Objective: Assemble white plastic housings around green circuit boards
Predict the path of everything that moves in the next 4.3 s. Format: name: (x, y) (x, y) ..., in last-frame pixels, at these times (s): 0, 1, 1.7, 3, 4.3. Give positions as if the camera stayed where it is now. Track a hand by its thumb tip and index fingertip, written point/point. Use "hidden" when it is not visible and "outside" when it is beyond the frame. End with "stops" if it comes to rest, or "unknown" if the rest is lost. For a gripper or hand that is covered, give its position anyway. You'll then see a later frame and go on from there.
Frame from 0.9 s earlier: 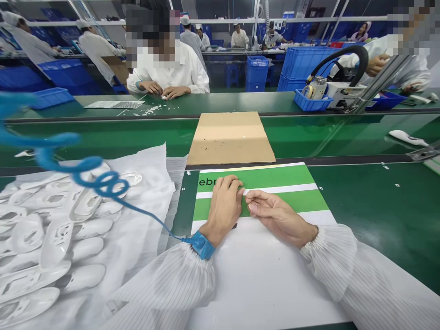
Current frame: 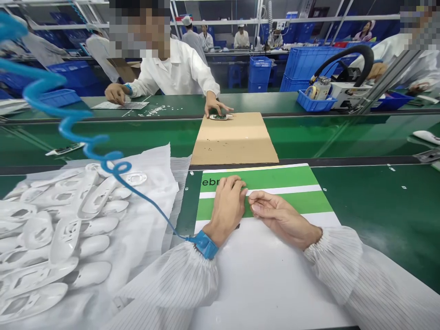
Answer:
white housing base with green circuit board: (220, 117) (220, 117) (232, 153) (246, 240) (265, 247)
white housing cover with window: hidden hidden hidden (195, 226) (260, 241)
left hand: (244, 189)/(246, 188) (218, 123)/(214, 116) (225, 159)/(224, 159) (190, 214)/(185, 225) (258, 249)/(262, 237)
right hand: (255, 208)/(252, 198) (251, 201)/(245, 199) (260, 192)/(254, 186) (263, 239)/(263, 242) (273, 245)/(264, 236)

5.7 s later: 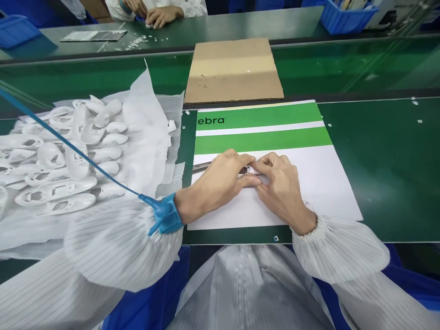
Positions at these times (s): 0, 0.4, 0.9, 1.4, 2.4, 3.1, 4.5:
white housing base with green circuit board: (247, 173) (242, 173) (241, 175) (240, 176) (244, 182) (242, 187) (253, 197)
white housing cover with window: (245, 170) (241, 170) (240, 172) (240, 172) (243, 178) (241, 185) (254, 193)
left hand: (259, 177)/(255, 163) (254, 177)/(252, 167) (251, 180)/(249, 167) (242, 182)/(245, 166) (236, 189)/(239, 190) (248, 160)/(248, 162) (273, 209)/(273, 192)
right hand: (249, 173)/(246, 164) (248, 174)/(241, 161) (246, 174)/(240, 164) (249, 172)/(243, 161) (246, 182)/(248, 185) (256, 184)/(244, 184) (268, 196)/(247, 186)

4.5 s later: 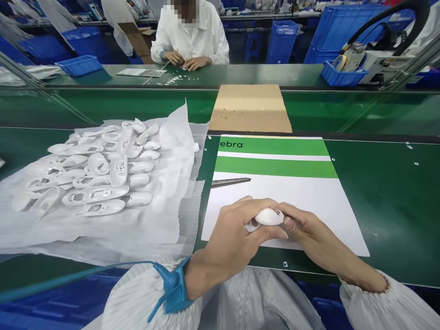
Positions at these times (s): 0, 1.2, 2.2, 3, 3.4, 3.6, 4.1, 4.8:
white housing base with green circuit board: (268, 218) (269, 214) (263, 221) (327, 170) (310, 108) (311, 108) (391, 105) (391, 105)
white housing cover with window: (269, 214) (270, 207) (264, 218) (329, 166) (309, 105) (310, 105) (385, 99) (385, 99)
white housing base with green circuit board: hidden hidden hidden hidden hidden (209, 67) (209, 67) (237, 96)
left hand: (288, 230)/(288, 215) (261, 220)/(261, 207) (284, 234)/(265, 208) (254, 148)/(256, 151) (252, 148)/(255, 152) (252, 149)/(254, 153) (253, 145)/(250, 148) (238, 103)/(234, 100)
right hand: (281, 218)/(262, 208) (293, 218)/(278, 206) (286, 220)/(280, 204) (340, 162)/(330, 162) (315, 105)/(315, 103) (310, 110)/(314, 105) (257, 166)/(250, 164) (260, 161)/(252, 161)

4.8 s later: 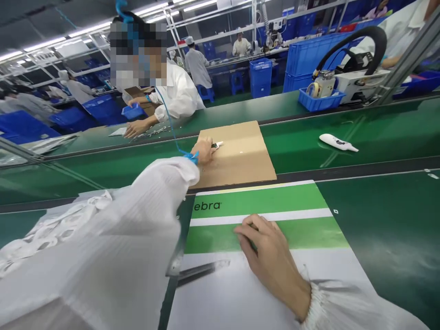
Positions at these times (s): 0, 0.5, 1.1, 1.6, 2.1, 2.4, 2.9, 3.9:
white housing base with green circuit board: (214, 147) outside outside outside outside outside outside outside
white housing cover with window: hidden hidden hidden hidden hidden (182, 254) (201, 281) (241, 311)
left hand: (218, 150)/(214, 147) (228, 323)/(228, 299) (125, 242)/(108, 257) (129, 236)/(121, 232) (107, 237)/(109, 235) (160, 262)/(179, 236) (206, 289)/(203, 275) outside/(245, 311)
right hand: (244, 234)/(234, 234) (241, 318)/(233, 292) (255, 319)/(249, 311) (255, 309)/(253, 315) (252, 325)/(252, 310) (253, 322)/(252, 309) (258, 327)/(252, 299) (259, 320)/(252, 304)

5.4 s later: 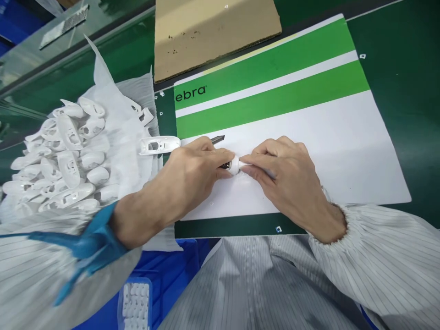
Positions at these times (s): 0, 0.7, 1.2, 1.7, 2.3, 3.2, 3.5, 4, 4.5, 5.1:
white housing base with green circuit board: (232, 168) (201, 185) (203, 183) (198, 173) (201, 185) (205, 183) (206, 184) (201, 168) (205, 178) (225, 195)
white housing cover with window: (230, 164) (187, 188) (182, 188) (179, 174) (186, 185) (187, 182) (194, 180) (189, 162) (190, 175) (211, 199)
left hand: (230, 165)/(234, 163) (209, 172)/(212, 165) (235, 178)/(234, 156) (219, 172)/(224, 148) (226, 179)/(230, 163) (226, 176)/(234, 167) (223, 180)/(231, 172) (234, 146)/(241, 140) (232, 146)/(234, 155) (244, 186)/(247, 174)
right hand: (245, 165)/(242, 164) (232, 165)/(229, 157) (231, 168)/(230, 156) (240, 160)/(230, 150) (241, 174)/(234, 163) (243, 173)/(230, 163) (239, 175)/(235, 168) (250, 175)/(232, 169) (242, 173)/(233, 164) (255, 177)/(246, 168)

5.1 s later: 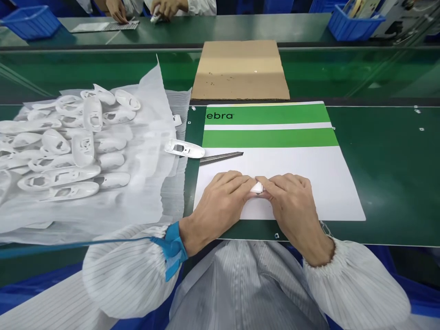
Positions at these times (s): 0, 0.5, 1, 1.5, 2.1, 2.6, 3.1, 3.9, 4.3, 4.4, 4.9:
white housing base with green circuit board: (256, 190) (258, 189) (263, 185) (248, 189) (256, 176) (315, 67) (335, 45) (335, 45) hidden hidden hidden
white housing cover with window: (256, 186) (258, 185) (264, 181) (250, 182) (254, 167) (317, 59) (337, 38) (337, 38) hidden hidden hidden
white housing cover with window: (184, 148) (184, 148) (184, 148) (184, 148) (184, 148) (184, 148) (184, 148) (118, 110) (127, 126) stops
left hand: (256, 193)/(259, 184) (261, 193)/(262, 182) (258, 191)/(269, 184) (250, 198)/(245, 180) (253, 183)/(267, 166) (227, 174)/(234, 166) (228, 173)/(234, 164) (126, 105)/(116, 99) (113, 93)/(104, 97) (119, 102)/(111, 105) (91, 129)/(85, 120)
right hand: (263, 188)/(256, 180) (270, 186)/(260, 183) (272, 188)/(260, 183) (276, 185)/(263, 183) (270, 186)/(258, 175) (314, 74)/(318, 73) (269, 129)/(261, 120) (255, 146)/(247, 138) (255, 149)/(248, 140) stops

